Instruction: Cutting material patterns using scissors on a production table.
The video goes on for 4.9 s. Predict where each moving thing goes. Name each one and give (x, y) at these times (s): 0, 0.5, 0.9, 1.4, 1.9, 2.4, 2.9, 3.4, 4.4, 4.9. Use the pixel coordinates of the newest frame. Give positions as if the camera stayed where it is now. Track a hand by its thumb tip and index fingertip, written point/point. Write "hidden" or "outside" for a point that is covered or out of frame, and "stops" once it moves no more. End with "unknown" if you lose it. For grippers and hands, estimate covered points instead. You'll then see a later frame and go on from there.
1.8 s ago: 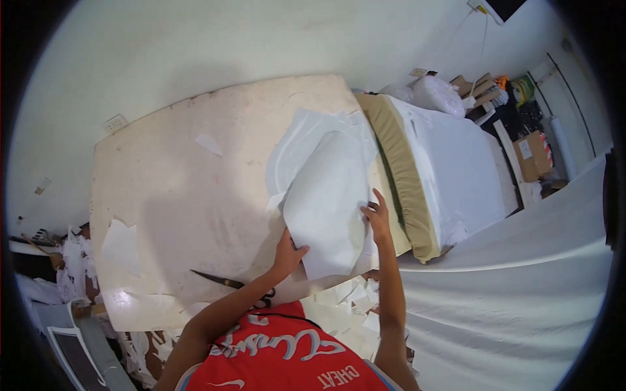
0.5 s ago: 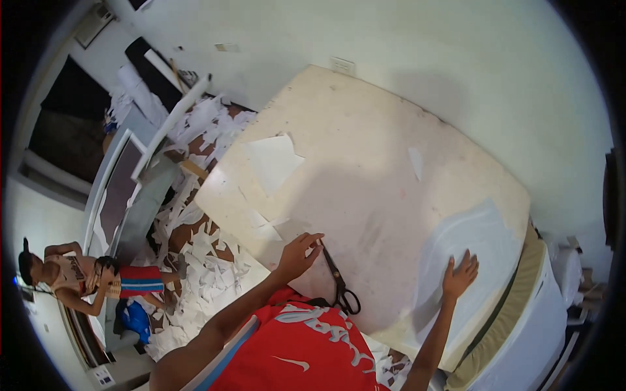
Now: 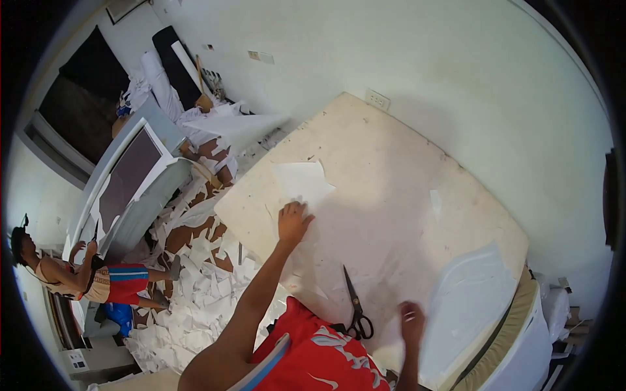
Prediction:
black scissors: (356, 306) (358, 309) (360, 310) (382, 303) (400, 307) (399, 301) (399, 306) (396, 317) (386, 317) (391, 308)
large white paper scrap: (303, 185) (356, 194) (350, 227) hidden hidden hidden hidden hidden hidden hidden
dark shirt pattern sheet with logos: (235, 129) (235, 129) (235, 129) (235, 129) (235, 129) (235, 129) (235, 129) (450, 275) (408, 224) (393, 186)
left hand: (311, 215)/(305, 203) (339, 207)/(342, 209) (313, 231)/(313, 231) (295, 271)/(293, 251) (274, 265)/(268, 247) (243, 189)/(231, 182) (290, 173)/(289, 161) (397, 168)/(408, 145) (325, 194)/(330, 188) (333, 205)/(348, 177)
right hand: (402, 310)/(406, 307) (357, 336)/(369, 325) (356, 332)/(364, 323) (373, 330)/(382, 324) (388, 331)/(401, 325) (390, 325)/(404, 317) (389, 330)/(402, 322) (385, 339)/(399, 333) (431, 321)/(443, 322) (390, 306)/(403, 299)

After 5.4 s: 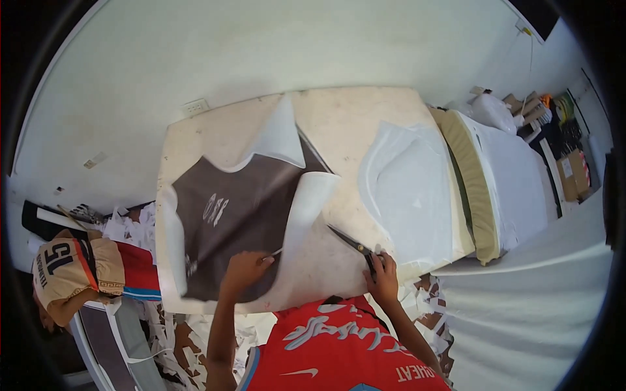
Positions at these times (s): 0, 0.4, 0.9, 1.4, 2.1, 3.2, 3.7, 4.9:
black scissors: (362, 249) (360, 250) (383, 263) (397, 277) (359, 300) (335, 280) (339, 288) (335, 264)
dark shirt pattern sheet with logos: (245, 215) (233, 204) (270, 204) (277, 190) (285, 197) (268, 180) (294, 163) (293, 180)
left hand: (270, 264)/(265, 246) (253, 229)/(237, 207) (312, 238)/(307, 212) (244, 263)/(227, 250) (271, 303)/(268, 291) (266, 273)/(264, 263) (269, 253)/(269, 240) (248, 277)/(237, 265)
right hand: (366, 273)/(374, 256) (374, 277)/(377, 262) (389, 286)/(391, 276) (388, 316)/(396, 304) (367, 327)/(369, 306) (349, 302)/(351, 294) (348, 317)/(355, 305) (352, 286)/(353, 272)

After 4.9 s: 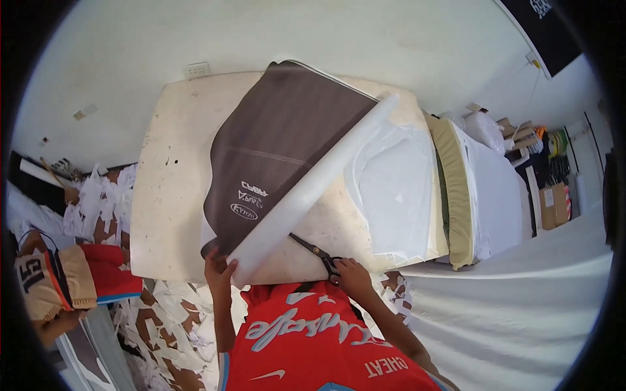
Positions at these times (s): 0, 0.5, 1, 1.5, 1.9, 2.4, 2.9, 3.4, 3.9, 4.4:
dark shirt pattern sheet with logos: (286, 161) (427, 159) (405, 8) (484, 69) (509, 188) (522, 206) (525, 200) (504, 197) (503, 182) (514, 185)
left hand: (230, 260)/(219, 246) (382, 107)/(379, 66) unknown
right hand: (334, 277)/(336, 263) (316, 170)/(282, 166) (413, 122)/(404, 109) (547, 177)/(544, 169) (500, 222)/(496, 222) (491, 242)/(497, 257) (475, 225)/(478, 228) (474, 214)/(476, 217) (468, 204)/(474, 207) (466, 205)/(472, 204)

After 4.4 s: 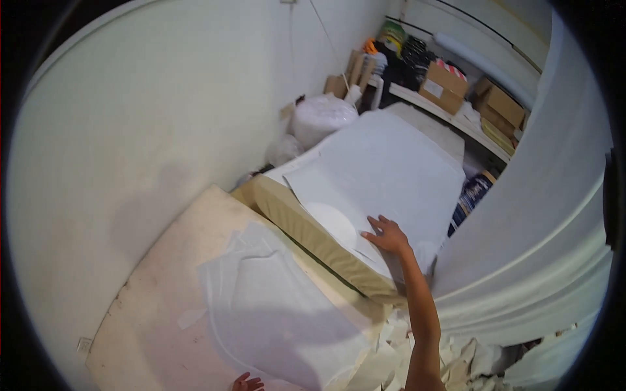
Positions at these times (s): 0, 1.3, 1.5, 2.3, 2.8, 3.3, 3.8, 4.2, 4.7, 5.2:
black scissors: hidden outside outside (276, 385) outside outside hidden hidden hidden hidden
left hand: (241, 381)/(247, 373) outside outside outside outside outside outside outside outside outside
right hand: (362, 232)/(369, 214) outside outside (303, 376)/(314, 390) outside outside unknown

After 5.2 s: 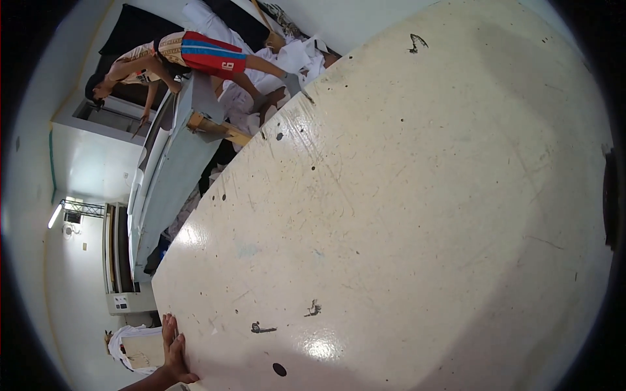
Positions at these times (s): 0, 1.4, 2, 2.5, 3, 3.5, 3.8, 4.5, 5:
plain dark shirt pattern sheet: (156, 132) (156, 132) (156, 132) (156, 132) (156, 132) (156, 132) (156, 132) outside outside
left hand: (199, 379)/(179, 335) (198, 379)/(179, 337) (198, 379)/(179, 336) (219, 370)/(203, 328) (236, 363)/(216, 325) outside (150, 322)/(143, 322) outside outside

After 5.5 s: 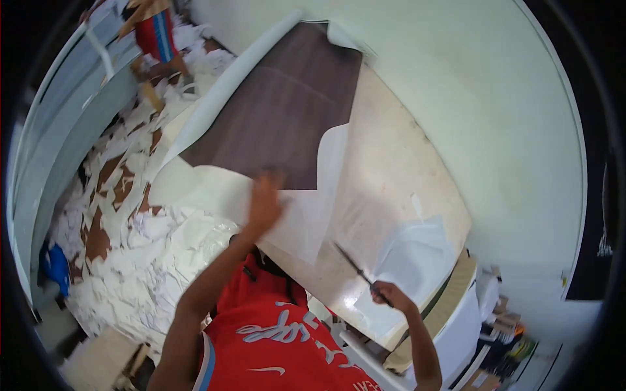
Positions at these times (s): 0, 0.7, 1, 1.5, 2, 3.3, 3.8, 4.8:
black scissors: (364, 277) (352, 271) (348, 283) (330, 302) (306, 309) (267, 267) (280, 260) (283, 246)
plain dark shirt pattern sheet: (279, 122) (297, 135) (286, 143) (307, 176) (329, 200) (349, 200) (342, 208) (344, 204)
left hand: (288, 200)/(282, 175) (287, 267)/(299, 245) (313, 200)/(309, 173) (301, 264)/(311, 235) (299, 246)/(324, 231) (264, 197)/(282, 173) (271, 198)/(272, 177) (276, 203)/(279, 175)
right hand: (370, 297)/(375, 296) (365, 296)/(365, 290) (348, 304)/(347, 302) (326, 328)/(328, 323) (300, 340)/(303, 328) (252, 292)/(256, 298) (265, 280)/(273, 292) (271, 265)/(276, 278)

